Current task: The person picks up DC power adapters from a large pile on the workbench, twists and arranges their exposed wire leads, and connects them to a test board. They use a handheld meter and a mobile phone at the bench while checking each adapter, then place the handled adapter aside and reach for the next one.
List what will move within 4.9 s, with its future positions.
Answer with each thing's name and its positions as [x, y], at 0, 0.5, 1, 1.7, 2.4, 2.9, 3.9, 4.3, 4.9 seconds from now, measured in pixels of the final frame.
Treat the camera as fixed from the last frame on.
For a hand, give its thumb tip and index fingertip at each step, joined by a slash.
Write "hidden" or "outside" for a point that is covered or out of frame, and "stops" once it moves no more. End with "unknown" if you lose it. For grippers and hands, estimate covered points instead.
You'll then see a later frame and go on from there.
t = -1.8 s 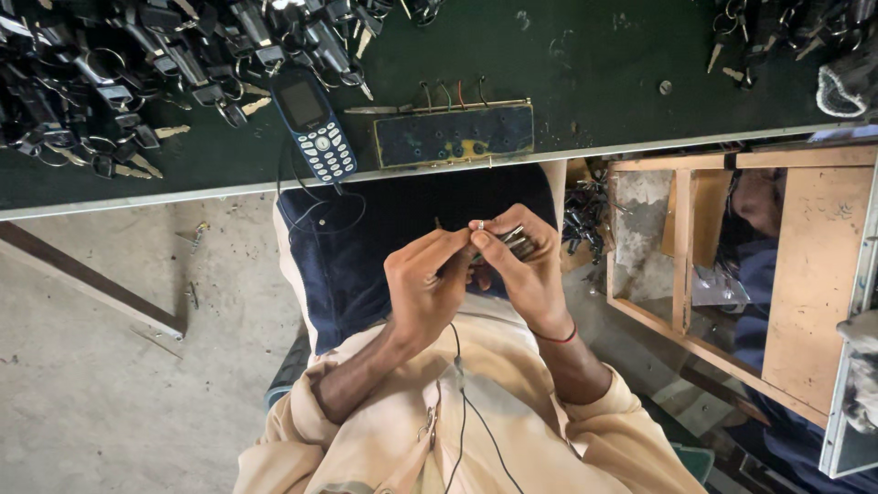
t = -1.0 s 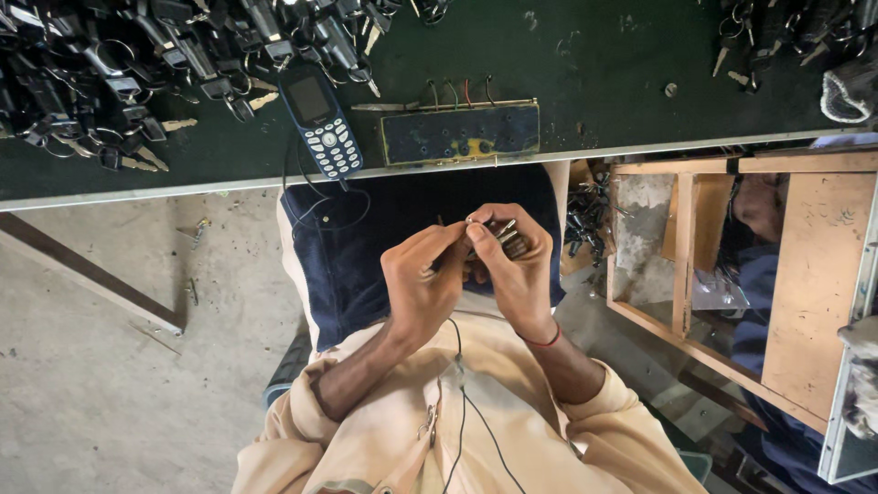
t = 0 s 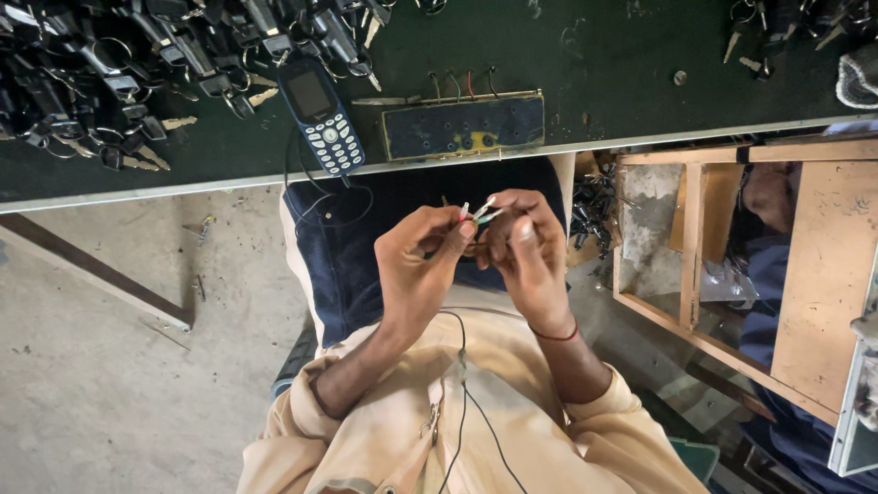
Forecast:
black ignition switch with wire leads: [479, 231] [487, 233] [488, 236] [482, 218] [482, 213] [481, 211] [473, 191] [474, 192] [470, 222]
left hand: [472, 228]/[469, 218] [479, 236]/[481, 233] [488, 247]/[485, 235] [474, 193]/[466, 192] [472, 189]/[467, 187] [471, 188]/[463, 190] [464, 177]/[455, 174] [464, 176]/[455, 179] [457, 195]/[454, 203]
right hand: [518, 215]/[495, 208] [505, 228]/[492, 202] [504, 217]/[506, 228] [519, 205]/[514, 187] [517, 200]/[511, 183] [517, 200]/[510, 183] [492, 172]/[485, 190] [494, 157]/[486, 178] [481, 172]/[478, 177]

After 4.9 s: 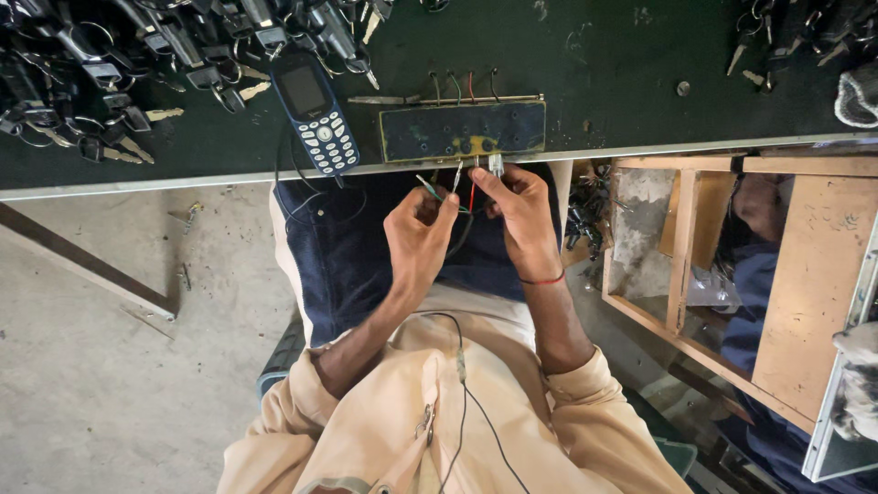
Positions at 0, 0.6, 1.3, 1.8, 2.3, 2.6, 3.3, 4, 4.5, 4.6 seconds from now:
black ignition switch with wire leads: [465, 224] [466, 225] [465, 227] [465, 230] [462, 219] [458, 223] [468, 251] [451, 235] stops
black-headed keys on a ring: hidden hidden hidden hidden hidden hidden [522, 258] [538, 248] [540, 266] [537, 266]
left hand: [453, 195]/[450, 204] [453, 196]/[449, 205] [442, 190]/[438, 196] [446, 184]/[441, 193] [447, 168]/[442, 175] [447, 167]/[449, 176] [424, 181]/[426, 187] [511, 260]/[510, 241] [503, 273]/[521, 250] [514, 273]/[522, 252]
right hand: [478, 173]/[475, 178] [479, 174]/[473, 175] [479, 174]/[473, 175] [480, 173]/[474, 172] [499, 169]/[478, 165] [457, 226]/[434, 200] [519, 272]/[517, 255] [536, 261]/[537, 244] [532, 262]/[530, 285] [533, 268]/[536, 284]

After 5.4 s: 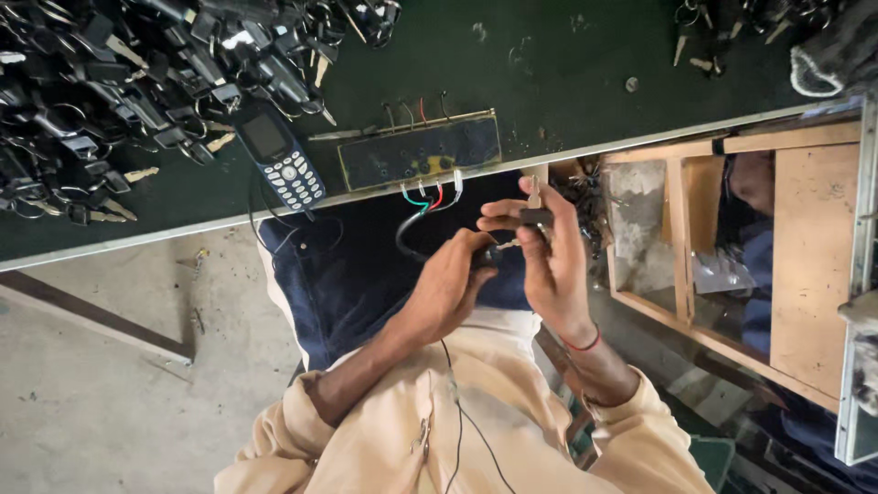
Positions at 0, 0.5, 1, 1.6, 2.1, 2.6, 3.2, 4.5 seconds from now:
black ignition switch with wire leads: [439, 255] [418, 249] outside hidden hidden hidden hidden hidden
black-headed keys on a ring: [532, 220] [498, 216] [797, 218] hidden hidden hidden hidden hidden
left hand: [493, 274]/[488, 240] [475, 268]/[480, 232] [533, 228]/[560, 171] [388, 217]/[419, 184] [403, 265]/[419, 243] outside outside [410, 264]/[423, 252]
right hand: [524, 227]/[531, 184] [493, 219]/[497, 180] [830, 197]/[848, 183] [664, 97]/[651, 94] outside outside outside outside

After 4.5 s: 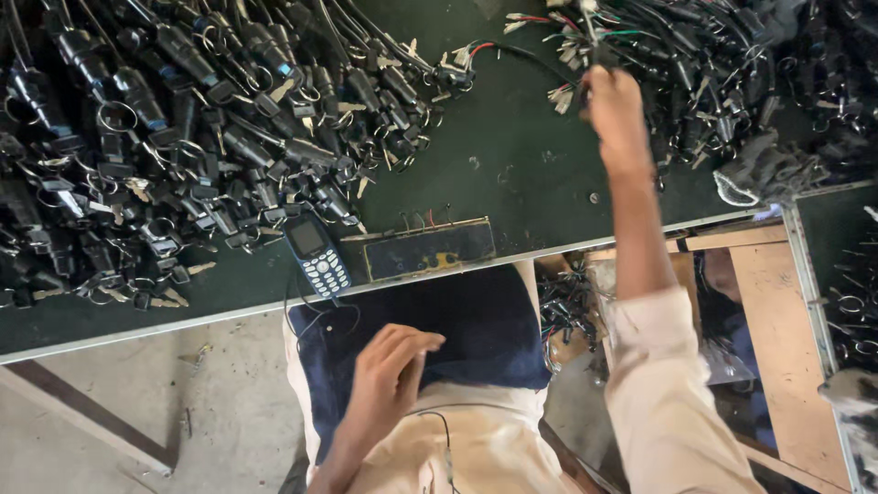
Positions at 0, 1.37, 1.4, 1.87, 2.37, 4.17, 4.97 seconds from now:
black ignition switch with wire leads: [595, 66] [425, 365] [423, 366] [586, 429] hidden hidden hidden
left hand: [421, 351]/[433, 339] [390, 303]/[404, 307] [360, 294]/[382, 299] [462, 342]/[474, 341] [445, 345]/[453, 340] [438, 351]/[448, 334] [457, 249]/[486, 256]
right hand: [598, 65]/[587, 78] [430, 377]/[418, 363] [428, 384]/[420, 376] [572, 420]/[578, 411] [710, 336]/[721, 334] unknown

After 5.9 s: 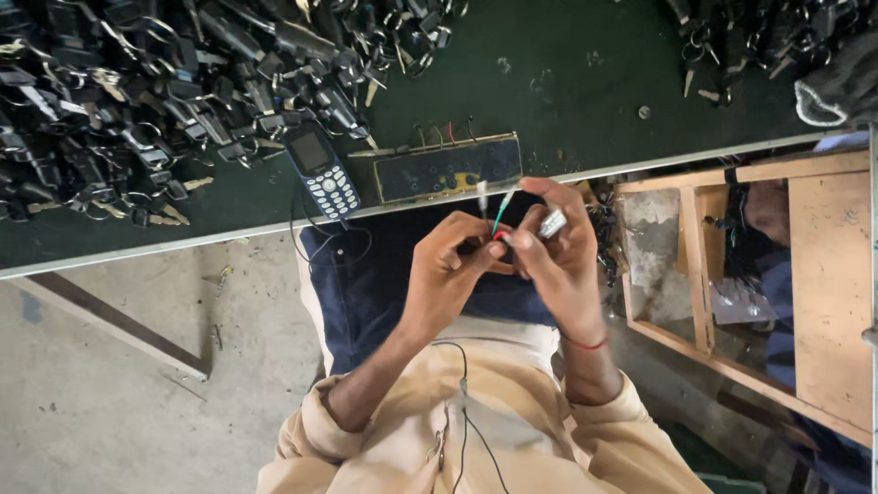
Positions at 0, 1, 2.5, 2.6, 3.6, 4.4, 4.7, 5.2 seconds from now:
black ignition switch with wire leads: [503, 240] [474, 253] [467, 245] [469, 243] [468, 234] [464, 240] [468, 257] [466, 258]
left hand: [496, 245]/[496, 235] [468, 250]/[465, 256] [463, 235]/[460, 244] [467, 235]/[465, 242] [466, 228]/[467, 228] [456, 222]/[454, 221] [455, 230]/[454, 232] [457, 222]/[457, 229]
right hand: [512, 234]/[525, 192] [502, 228]/[490, 225] [490, 214]/[483, 233] [487, 210]/[481, 229] [487, 206]/[477, 228] [472, 209]/[462, 217] stops

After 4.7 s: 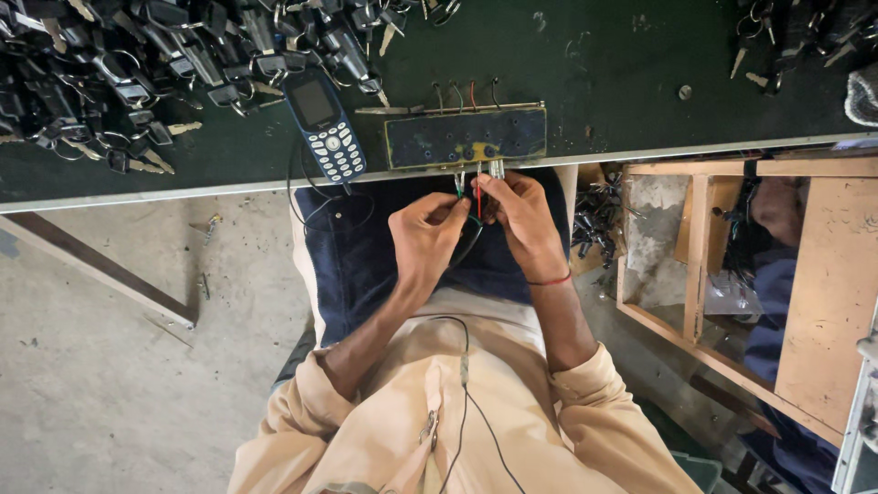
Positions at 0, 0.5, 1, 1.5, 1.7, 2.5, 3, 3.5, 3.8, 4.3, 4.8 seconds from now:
black ignition switch with wire leads: [473, 231] [472, 231] [473, 234] [470, 232] [474, 223] [460, 222] [462, 233] [455, 234] [449, 244] [452, 248] [459, 237]
black-headed keys on a ring: hidden hidden hidden hidden hidden hidden hidden hidden hidden [540, 275] [824, 208]
left hand: [463, 201]/[462, 202] [466, 192]/[465, 200] [467, 192]/[458, 205] [463, 191]/[453, 207] [465, 196]/[456, 207] [445, 182]/[442, 189] [448, 190]/[442, 200] [448, 183]/[449, 194] [452, 172]/[451, 184] [515, 281]/[516, 262] [511, 265]/[507, 235]
right hand: [485, 179]/[475, 185] [485, 179]/[476, 185] [484, 179]/[475, 188] [484, 179]/[474, 187] [484, 179]/[473, 187] [482, 179]/[473, 186] [480, 179]/[470, 187] [455, 243]/[439, 229] [493, 248]/[481, 232] [540, 280]/[536, 274] [735, 233]/[746, 200]

